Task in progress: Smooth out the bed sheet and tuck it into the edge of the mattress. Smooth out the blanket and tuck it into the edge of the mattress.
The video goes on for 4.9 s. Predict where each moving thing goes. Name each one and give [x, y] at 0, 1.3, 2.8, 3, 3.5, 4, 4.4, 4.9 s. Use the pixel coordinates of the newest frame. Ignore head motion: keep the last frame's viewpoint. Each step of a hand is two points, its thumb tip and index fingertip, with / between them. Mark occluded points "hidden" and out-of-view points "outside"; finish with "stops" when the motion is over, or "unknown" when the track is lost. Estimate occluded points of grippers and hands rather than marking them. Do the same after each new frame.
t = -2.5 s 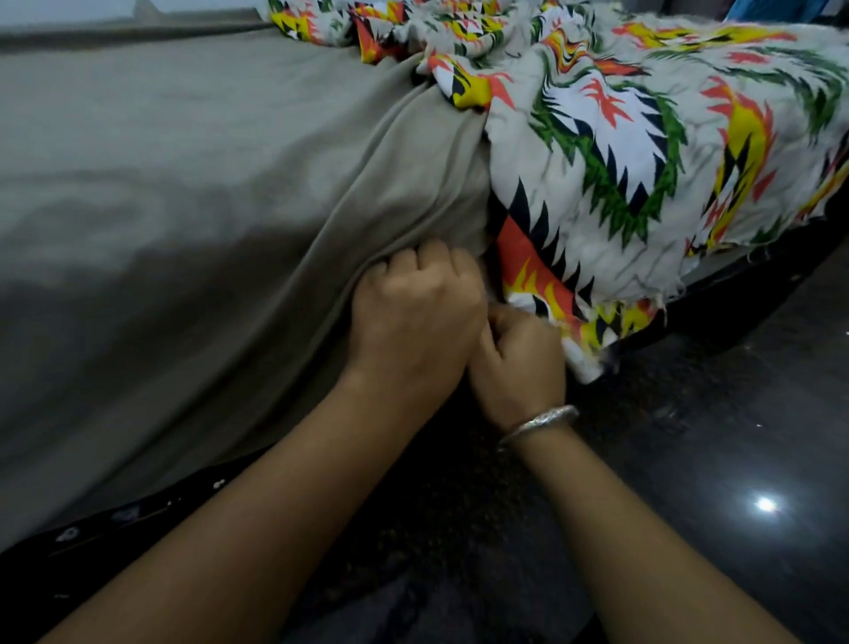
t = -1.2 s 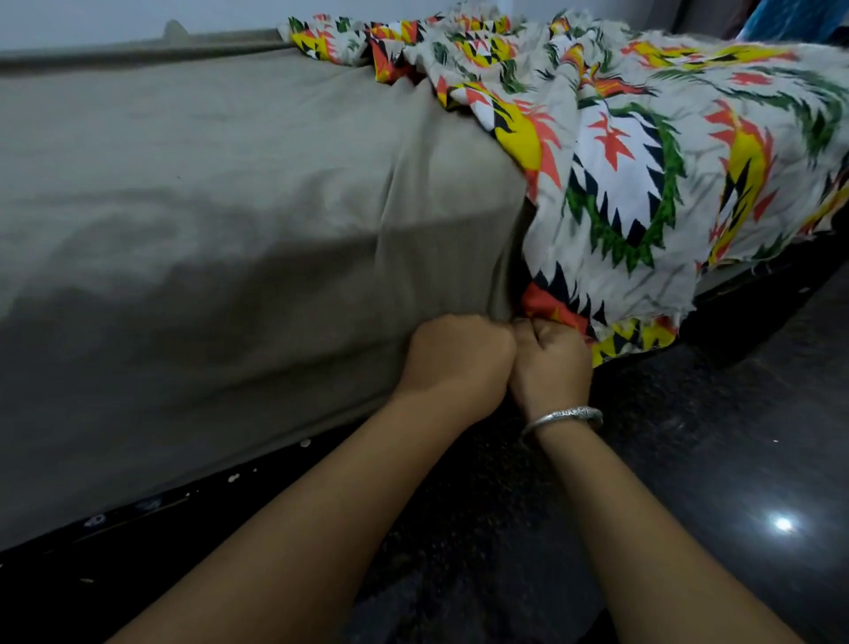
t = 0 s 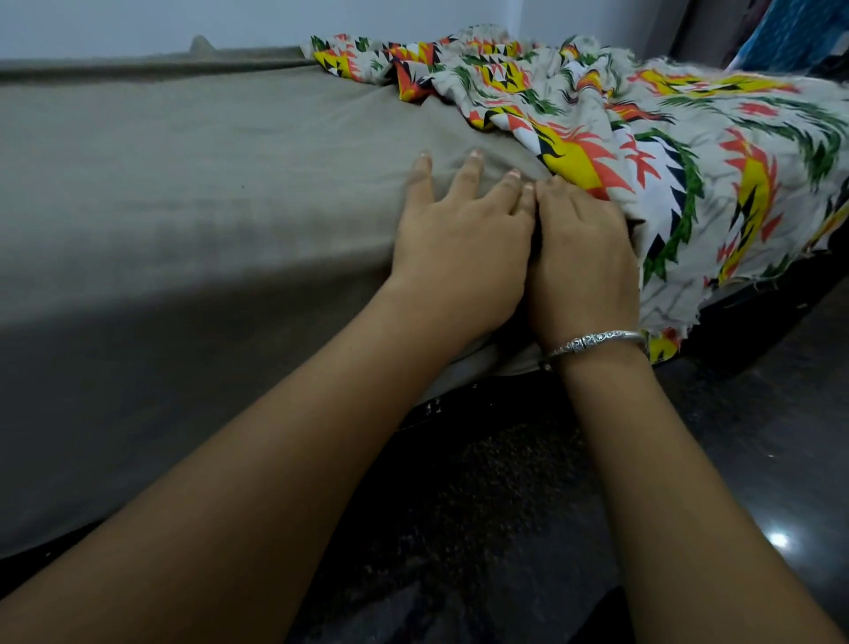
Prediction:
grey-olive bed sheet: [225, 239] [204, 213] [285, 235] [285, 235] [285, 235] [285, 235] [285, 235] [662, 54]
colorful geometric-patterned blanket: [637, 153] [637, 153] [545, 170] [531, 174] [491, 198] [467, 205] [358, 370] [358, 370]
left hand: [527, 228]/[541, 164] [470, 209]/[445, 130] [652, 84]/[610, 66] [711, 53]/[683, 44] [779, 58]/[747, 81] [736, 65]/[716, 67] [700, 61]/[685, 65] [698, 77]/[664, 79]
right hand: [537, 215]/[539, 193] [446, 228]/[447, 147] [663, 106]/[667, 129] [705, 82]/[697, 99] [775, 76]/[777, 85] [761, 68]/[753, 75] [707, 51]/[690, 59] [688, 67]/[678, 81]

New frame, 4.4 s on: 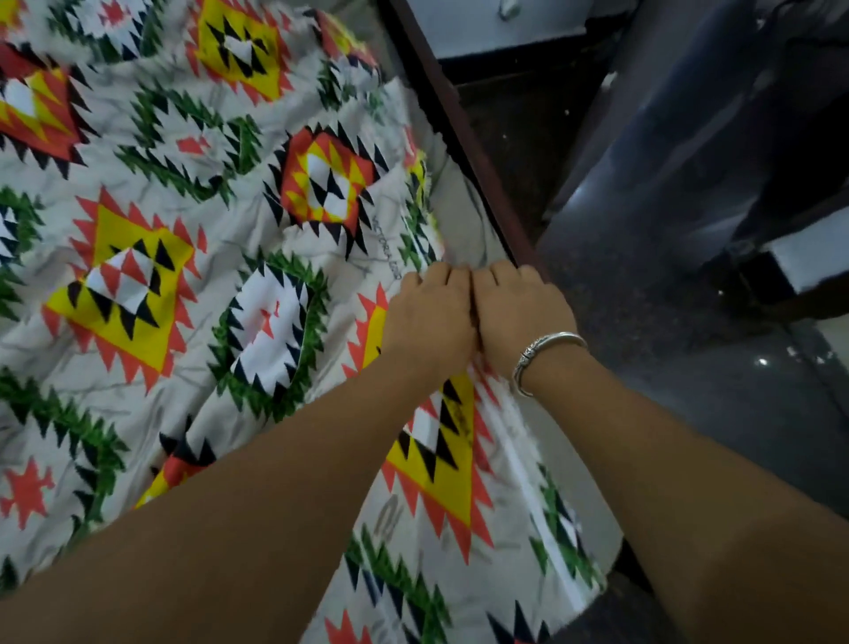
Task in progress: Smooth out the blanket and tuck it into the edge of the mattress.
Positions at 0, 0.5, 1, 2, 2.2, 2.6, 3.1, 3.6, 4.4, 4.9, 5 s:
grey-olive bed sheet: [464, 226] [464, 219] [470, 226] [522, 307] [521, 308] [515, 276] [444, 94] [365, 5] [283, 28] [312, 28] [303, 22]
left hand: [469, 306]/[469, 275] [480, 305]/[449, 268] [531, 314]/[516, 307] [587, 490]/[569, 496] [594, 471]/[570, 459] [622, 445]/[585, 446] [541, 247]/[506, 243] [464, 94]/[446, 81] outside outside outside
right hand: [482, 295]/[476, 271] [484, 264]/[477, 267] [518, 266]/[510, 260] [550, 403]/[555, 408] [559, 408]/[553, 408] [554, 396]/[552, 387] [485, 200]/[489, 201] [440, 57]/[437, 64] outside outside outside

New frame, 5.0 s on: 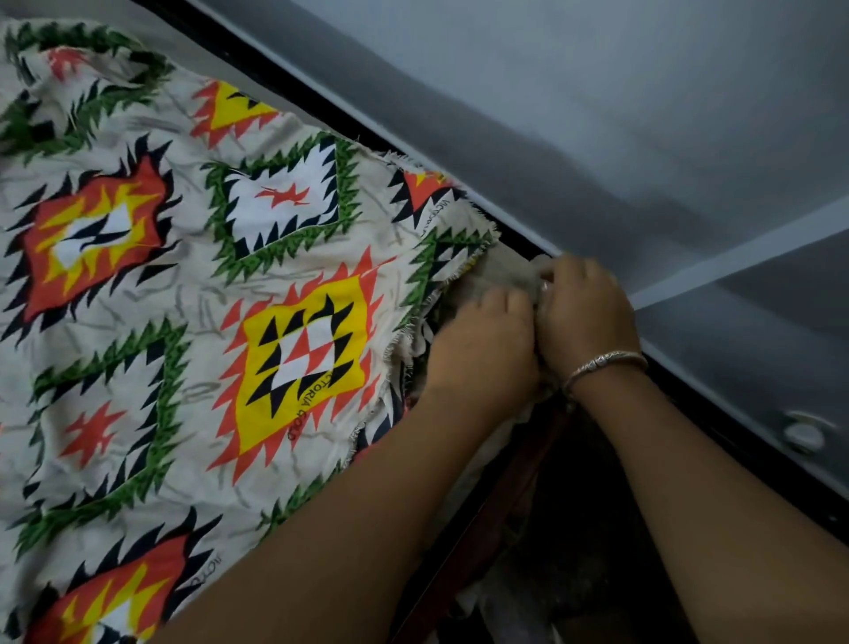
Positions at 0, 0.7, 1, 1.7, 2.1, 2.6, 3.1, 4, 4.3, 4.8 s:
grey-olive bed sheet: [494, 276] [516, 421] outside outside outside outside outside outside outside outside
colorful geometric-patterned blanket: [192, 325] [192, 325] [198, 284] [140, 327] [149, 338] [179, 335] [147, 354] [120, 237] stops
left hand: [533, 332]/[517, 306] [556, 295]/[560, 273] [511, 239]/[511, 216] [264, 213]/[218, 152] [276, 217]/[230, 169] [275, 201]/[225, 165] [262, 196]/[214, 154] [173, 9]/[151, 40] [167, 15]/[177, 36] [195, 27]/[187, 51]
right hand: [551, 276]/[554, 267] [580, 273]/[579, 277] [534, 197]/[538, 195] [263, 204]/[235, 149] [265, 203]/[252, 172] [283, 223]/[248, 194] [254, 191]/[232, 174] outside [101, 8]/[133, 4] outside

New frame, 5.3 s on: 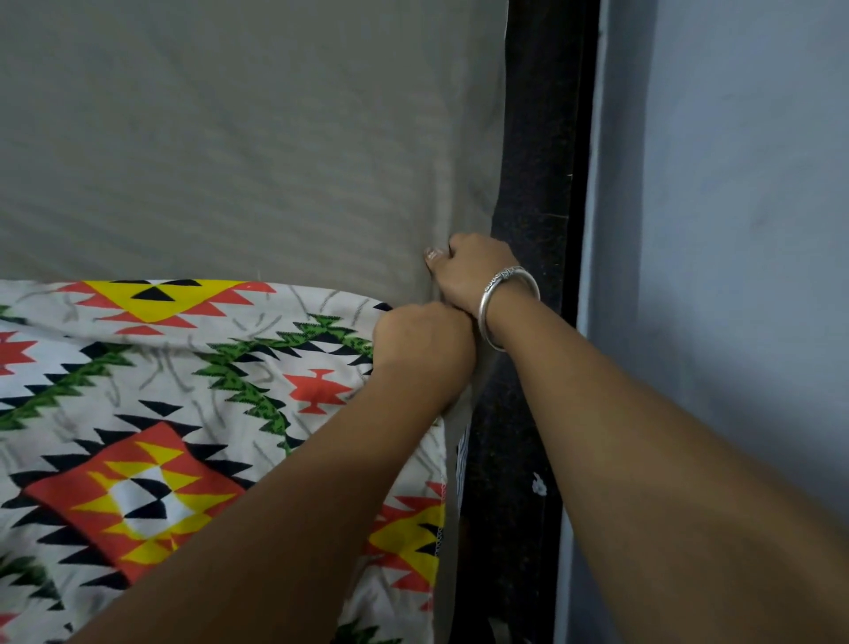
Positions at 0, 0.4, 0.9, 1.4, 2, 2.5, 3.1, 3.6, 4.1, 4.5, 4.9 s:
grey-olive bed sheet: [252, 146] [265, 142] [250, 154] [253, 161] [244, 126] [232, 99] [201, 78] [204, 65] outside outside outside
left hand: [455, 321]/[450, 325] [503, 345]/[498, 355] [455, 339]/[447, 345] [430, 304]/[433, 260] [431, 208]/[418, 162] [416, 159]/[394, 76] [382, 149]/[371, 69] [371, 117]/[366, 30] outside outside outside
right hand: [429, 244]/[442, 267] [481, 261]/[502, 292] [464, 248]/[481, 270] [434, 266]/[452, 296] [441, 154]/[449, 143] [410, 105]/[411, 88] [369, 107]/[389, 45] [356, 129]/[383, 67] outside outside outside

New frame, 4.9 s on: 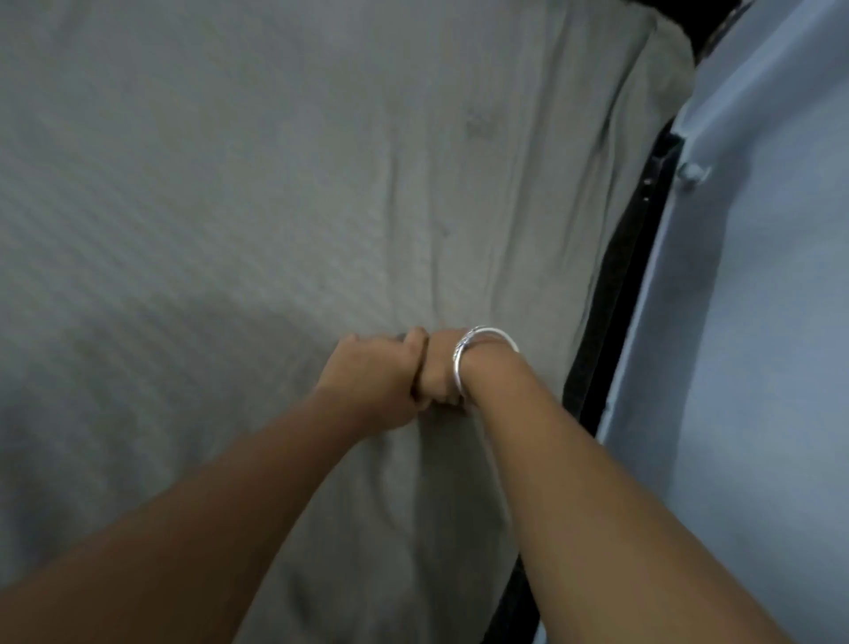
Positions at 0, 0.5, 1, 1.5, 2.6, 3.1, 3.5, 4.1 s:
grey-olive bed sheet: [292, 252] [415, 176] [433, 119] [485, 88] [525, 95] [531, 86] [534, 84] [538, 86]
left hand: [428, 380]/[418, 348] [551, 252]/[550, 198] [554, 243]/[547, 198] [611, 132]/[603, 85] [662, 160]/[655, 174] [665, 125]/[654, 109] [651, 118]/[645, 126] [668, 118]/[653, 117]
right hand: [420, 380]/[413, 367] [552, 214]/[547, 192] [546, 219]/[533, 212] [612, 95]/[607, 96] [679, 126]/[674, 141] [670, 81]/[683, 76] [666, 86]/[664, 94] [666, 91]/[665, 93]

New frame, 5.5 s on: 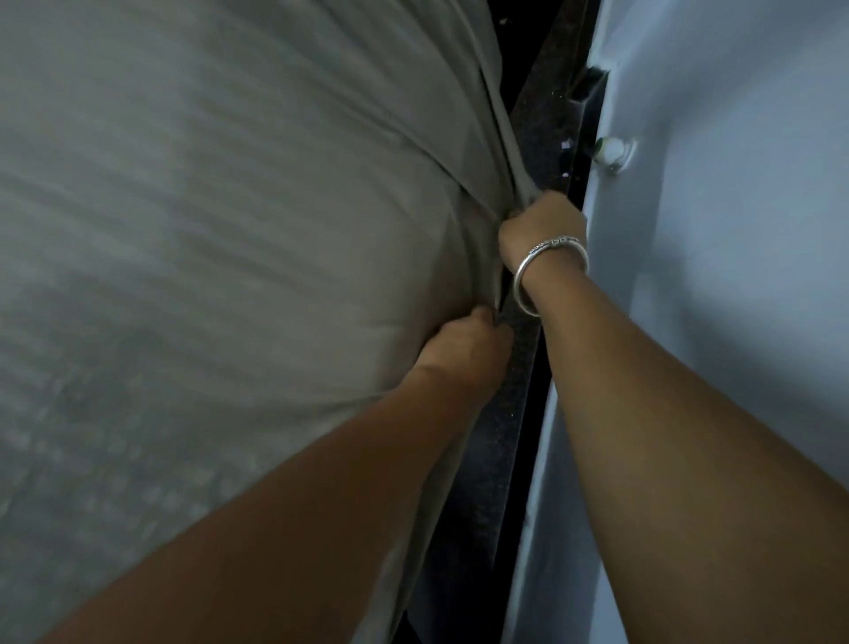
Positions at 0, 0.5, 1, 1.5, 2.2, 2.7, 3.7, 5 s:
grey-olive bed sheet: [239, 266] [213, 307] [193, 412] [163, 484] [111, 625] [117, 623] outside [122, 624]
right hand: [528, 215]/[532, 210] [446, 229]/[435, 269] [406, 435]/[403, 467] [381, 485]/[388, 473] [386, 570]/[373, 628] [384, 592]/[382, 578] [399, 625]/[411, 631] [410, 558]/[414, 541]

